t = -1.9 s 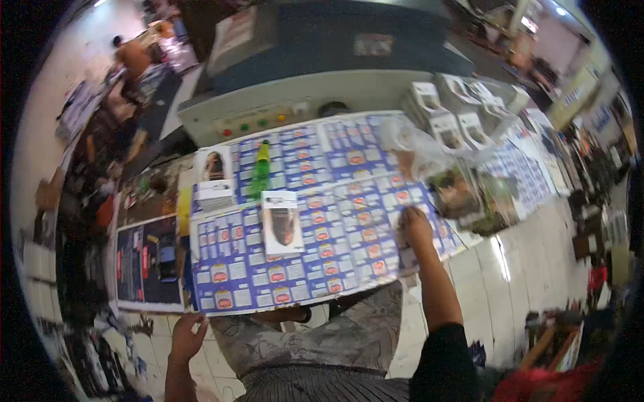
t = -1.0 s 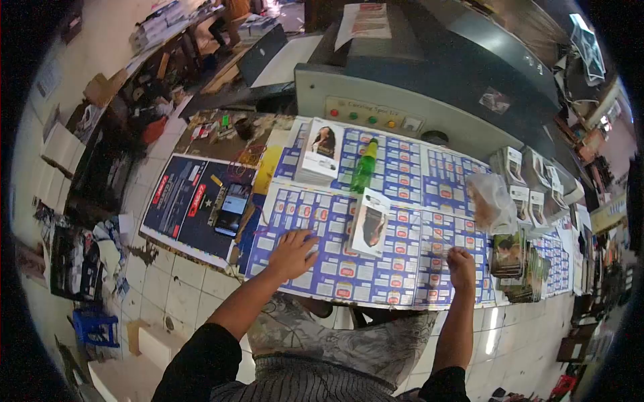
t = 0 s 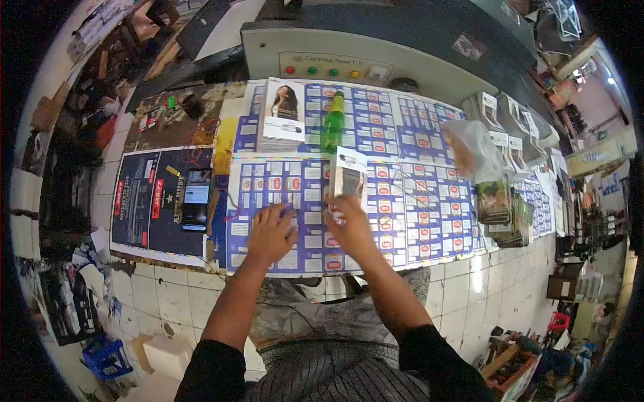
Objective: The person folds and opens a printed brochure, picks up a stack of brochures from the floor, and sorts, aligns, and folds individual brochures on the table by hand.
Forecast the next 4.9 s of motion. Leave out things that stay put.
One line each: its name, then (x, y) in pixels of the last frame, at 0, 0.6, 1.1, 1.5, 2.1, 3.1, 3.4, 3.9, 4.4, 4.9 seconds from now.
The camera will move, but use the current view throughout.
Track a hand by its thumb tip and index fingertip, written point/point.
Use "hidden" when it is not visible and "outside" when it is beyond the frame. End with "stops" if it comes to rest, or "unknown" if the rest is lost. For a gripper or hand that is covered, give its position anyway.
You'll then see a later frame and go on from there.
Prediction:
white brochure with woman's portrait: (349, 179) (352, 187) (369, 188) (371, 188) (343, 216) (326, 110) (346, 114) (351, 123) (321, 125) (322, 132)
green plastic bottle: (333, 125) (333, 125) (333, 125) (333, 125) (333, 125) (333, 125) (370, 134) (378, 123) stops
left hand: (294, 226)/(292, 207) (296, 226)/(292, 209) (357, 201)/(338, 175) (356, 202)/(347, 188) (368, 217)/(376, 199) (319, 94)/(310, 88) (333, 101)/(317, 85) (353, 108)/(329, 95) (348, 134)/(339, 117) (313, 240)/(312, 208)
right hand: (328, 212)/(328, 198) (387, 222)/(390, 220) (387, 226)/(393, 225) (389, 223)/(396, 220) (377, 232)/(386, 229) (373, 220)/(378, 226) stops

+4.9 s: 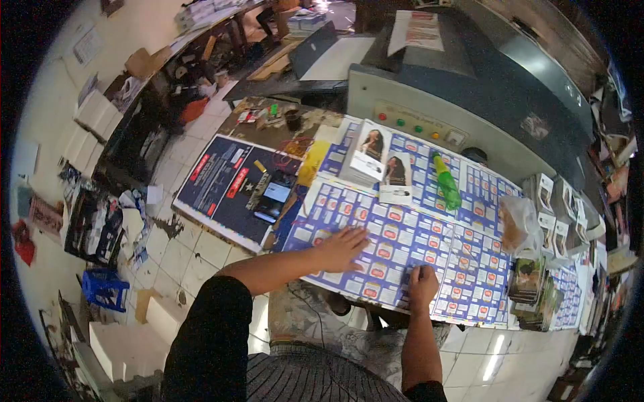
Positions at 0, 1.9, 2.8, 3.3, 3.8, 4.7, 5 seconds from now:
stack of green and gray brochures: (525, 279) (525, 279) (524, 283) (445, 283) (375, 261) (366, 275) (360, 262)
left hand: (362, 265)/(370, 238) (312, 287)/(329, 242) (297, 261)/(303, 249) (376, 291)/(374, 256) (365, 284)/(357, 234) (350, 259)/(366, 265) (341, 251)/(358, 256)
right hand: (417, 264)/(420, 269) (511, 280)/(527, 283) (529, 276)/(532, 286) (443, 304)/(448, 294) (375, 283)/(401, 249) (400, 277)/(380, 270) (393, 285)/(377, 284)

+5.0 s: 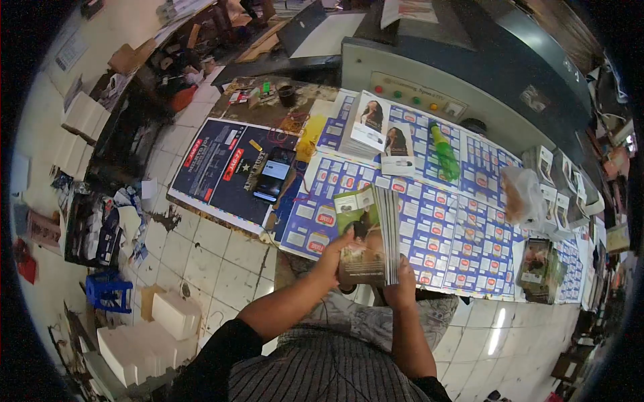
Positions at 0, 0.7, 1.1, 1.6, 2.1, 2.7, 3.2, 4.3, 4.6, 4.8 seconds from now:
stack of green and gray brochures: (368, 236) (328, 212) (304, 242) (382, 223) (392, 238) (391, 234) (394, 230) (387, 224) (390, 221) (392, 213)
left hand: (347, 226)/(365, 230) (310, 212)/(323, 205) (290, 244)/(300, 233) (375, 255)/(365, 220) (380, 249)/(380, 218) (380, 264)/(367, 204) (382, 266)/(367, 207) (384, 255)/(363, 201) (388, 253)/(371, 198) (380, 256)/(371, 204)
right hand: (404, 258)/(387, 258) (366, 262)/(365, 266) (330, 172)/(339, 163) (370, 252)/(378, 230) (397, 238)/(405, 233) (388, 266)/(414, 217) (432, 205)/(410, 186) (427, 222)/(402, 207) (415, 226)/(424, 196) (354, 279)/(378, 224)

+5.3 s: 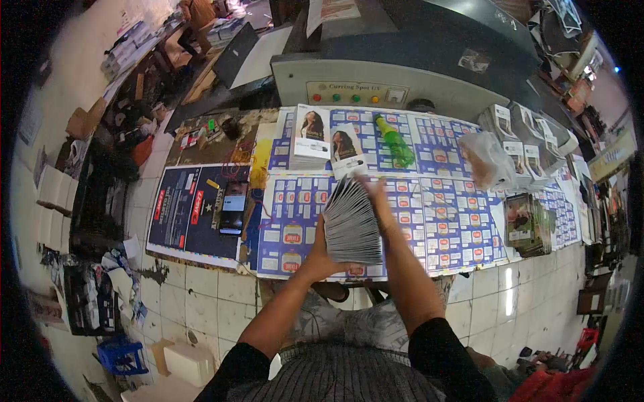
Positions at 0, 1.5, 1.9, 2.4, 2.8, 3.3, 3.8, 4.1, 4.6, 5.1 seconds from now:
stack of green and gray brochures: (352, 223) (335, 231) (324, 227) (367, 237) (374, 244) (395, 261) (406, 253) (474, 238) (480, 230) (480, 230)
left hand: (357, 265)/(324, 211) (348, 261)/(344, 244) (330, 256)/(330, 246) (382, 245)/(378, 230) (391, 251)/(389, 236) (399, 262)/(400, 242) (413, 249)/(437, 221) (362, 258)/(364, 229) (337, 255)/(338, 230) (335, 252)/(334, 229)
right hand: (380, 175)/(354, 174) (381, 225)/(370, 205) (375, 225)/(369, 206) (399, 245)/(399, 228) (403, 249)/(408, 240) (423, 280)/(444, 232) (424, 264)/(433, 245) (484, 242)/(481, 239) (490, 234)/(491, 231) (501, 223)/(505, 221)

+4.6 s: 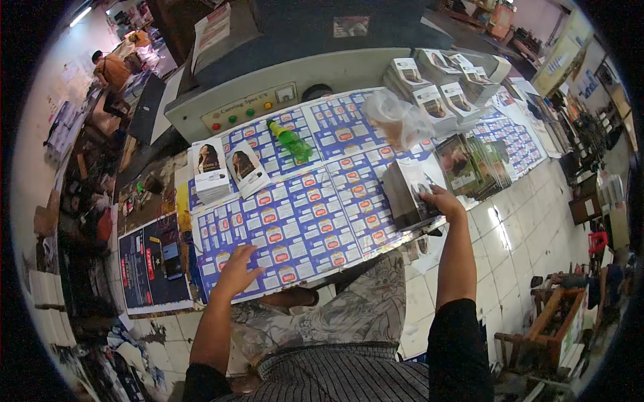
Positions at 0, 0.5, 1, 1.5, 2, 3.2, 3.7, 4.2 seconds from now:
stack of green and gray brochures: (413, 192) (414, 191) (415, 191) (416, 191) (416, 189) (396, 200) stops
gray and green folded brochure: hidden hidden hidden hidden hidden (376, 202) (304, 228) (295, 243)
left hand: (261, 268)/(254, 245) (259, 266)/(252, 246) (257, 266)/(251, 247) (257, 264)/(252, 248) (257, 263)/(251, 249) (257, 266)/(252, 252) (280, 277)/(276, 260) (255, 276)/(243, 254)
right hand: (422, 193)/(425, 188) (432, 176)/(440, 172) (426, 188)/(443, 181) (429, 199)/(448, 176) (434, 191)/(448, 165) (368, 221)/(388, 197) (322, 246)/(313, 229) (305, 246)/(308, 221)

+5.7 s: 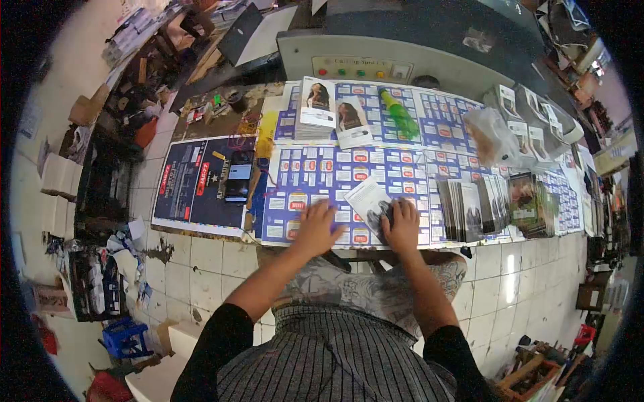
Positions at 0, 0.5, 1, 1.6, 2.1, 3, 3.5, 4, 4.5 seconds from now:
gray and green folded brochure: (371, 208) (361, 212) (349, 215) (362, 210) (365, 203) (358, 208) (362, 209) (362, 209) (352, 211)
left hand: (345, 229)/(334, 206) (353, 237)/(341, 210) (337, 240)/(337, 220) (329, 213)/(328, 202) (344, 212)/(343, 207) (325, 214)/(328, 214) (352, 215)/(348, 194) (366, 222)/(365, 200) (360, 224)/(360, 201)
right hand: (383, 215)/(395, 198) (368, 224)/(377, 210) (338, 244)/(337, 224) (387, 216)/(379, 209) (403, 221)/(402, 214) (391, 222)/(395, 218) (391, 222)/(395, 217) (399, 211)/(392, 209) (362, 215)/(367, 195)

